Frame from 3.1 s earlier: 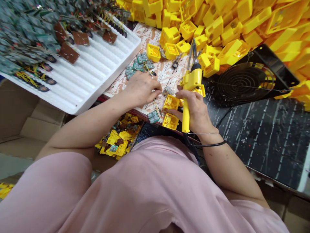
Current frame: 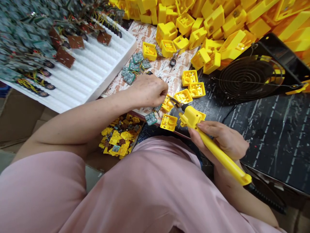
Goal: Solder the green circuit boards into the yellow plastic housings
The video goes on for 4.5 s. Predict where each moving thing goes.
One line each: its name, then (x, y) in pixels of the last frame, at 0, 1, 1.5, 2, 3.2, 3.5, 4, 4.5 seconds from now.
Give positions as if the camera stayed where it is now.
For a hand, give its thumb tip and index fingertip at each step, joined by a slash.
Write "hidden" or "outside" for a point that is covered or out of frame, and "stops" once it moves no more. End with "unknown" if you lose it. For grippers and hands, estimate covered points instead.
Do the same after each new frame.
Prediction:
yellow soldering gun: (200, 131) (230, 132) (253, 143) (245, 133) (182, 101) (175, 106) (190, 128) (209, 156)
yellow plastic housing: (169, 122) (169, 122) (134, 124) hidden hidden hidden hidden hidden
yellow plastic housing: (168, 48) (168, 48) (168, 48) hidden (168, 114) (166, 117) (167, 119) (167, 119)
left hand: (160, 97)/(161, 98) (170, 91)/(168, 84) (146, 134)/(154, 106) (182, 50)/(182, 48) (155, 108)/(156, 110) (156, 113)/(157, 115) (158, 115)/(157, 118) (159, 116)/(156, 118)
right hand: (191, 126)/(196, 129) (210, 129)/(232, 117) (236, 147)/(276, 129) (225, 130)/(257, 118) (164, 118)/(165, 107) (167, 123)/(164, 114) unknown

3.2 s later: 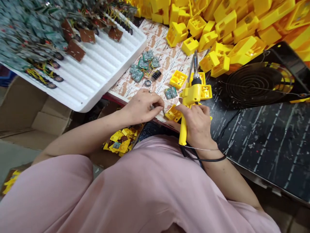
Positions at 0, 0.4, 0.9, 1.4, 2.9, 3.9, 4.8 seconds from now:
yellow soldering gun: (189, 102) (182, 107) (196, 129) (214, 157) (226, 158) (238, 119) (196, 87)
yellow plastic housing: (178, 79) (178, 79) (178, 79) (178, 79) (178, 79) (170, 93) (176, 99)
left hand: (162, 107)/(162, 109) (162, 112)/(162, 115) (164, 114)/(162, 117) (164, 115)/(161, 117) (166, 116)/(162, 116) (167, 89)/(165, 89) (168, 95)/(168, 96)
right hand: (170, 117)/(172, 107) (173, 123)/(171, 113) unknown

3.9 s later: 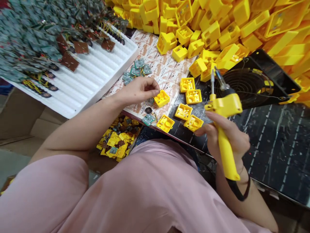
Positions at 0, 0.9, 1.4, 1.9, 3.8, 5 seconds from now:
yellow soldering gun: (223, 123) (186, 92) (198, 102) (246, 138) (224, 135) outside
yellow plastic housing: (161, 98) (168, 103) (167, 105) (167, 105) (167, 105) hidden
left hand: (158, 94)/(157, 95) (160, 100)/(161, 101) (158, 103)/(159, 104) (157, 103)/(157, 104) (157, 105)/(154, 104) unknown
right hand: (202, 124)/(202, 109) (167, 107)/(172, 96) (178, 117)/(180, 102) (244, 135)/(254, 112) (206, 128)/(221, 119) outside

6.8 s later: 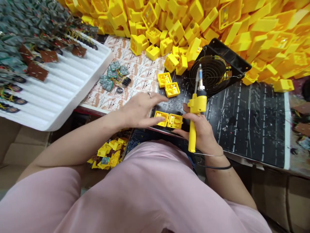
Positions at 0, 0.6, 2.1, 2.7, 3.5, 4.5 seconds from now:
yellow soldering gun: (196, 113) (176, 114) (193, 111) (191, 112) (208, 116) (152, 99)
yellow plastic housing: (161, 118) (170, 113) stops
yellow plastic housing: (175, 121) (170, 121) (186, 122) (181, 121) (188, 119) (187, 118)
yellow plastic housing: (165, 80) hidden (133, 100) (137, 110) (144, 112) (144, 112)
yellow plastic housing: (172, 90) (150, 103) (162, 111) stops
left hand: (162, 114)/(167, 99) (152, 110)/(151, 93) (134, 107)/(139, 90) (144, 115)/(142, 93) (128, 75)/(137, 63) (127, 103)/(129, 101)
right hand: (174, 130)/(181, 117) (161, 130)/(164, 119) (178, 131)/(181, 113) (172, 129)/(174, 113) (185, 121)/(188, 111) (143, 115)/(139, 106)

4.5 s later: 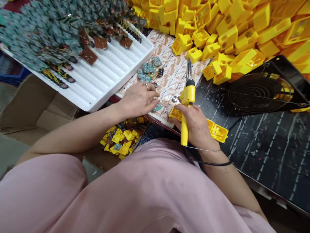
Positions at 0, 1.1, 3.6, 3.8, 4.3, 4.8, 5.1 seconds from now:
yellow soldering gun: (187, 104) (244, 142) (231, 150) (227, 149) (216, 145) (239, 146) (247, 141)
green circuit board with wires: (156, 108) (158, 105) (164, 109) hidden hidden hidden hidden
left hand: (158, 101)/(157, 98) (165, 107)/(166, 109) (169, 111)/(169, 112) (169, 110)/(169, 112) (170, 111)/(169, 112) (169, 110)/(170, 113) (170, 108)/(171, 110)
right hand: (172, 117)/(172, 107) (226, 142)/(254, 112) (212, 142)/(230, 139) (212, 141)/(228, 134) (203, 139)/(206, 143) (216, 139)/(234, 132) (254, 146)/(258, 121)

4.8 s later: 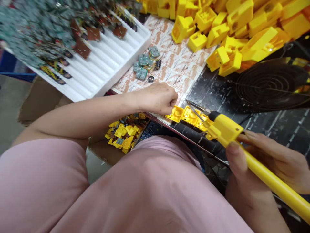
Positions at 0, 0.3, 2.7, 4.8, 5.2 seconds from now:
yellow soldering gun: (240, 149) (250, 144) (248, 166) (250, 156) (232, 152)
left hand: (166, 106)/(167, 109) (167, 104)/(168, 107) (178, 109)/(175, 109) (181, 103)/(180, 106) (182, 104)/(177, 106)
right hand: (215, 140)/(236, 132) (257, 151)/(267, 121) (229, 154)/(253, 144) (228, 144)/(256, 135) (215, 142)/(225, 149)

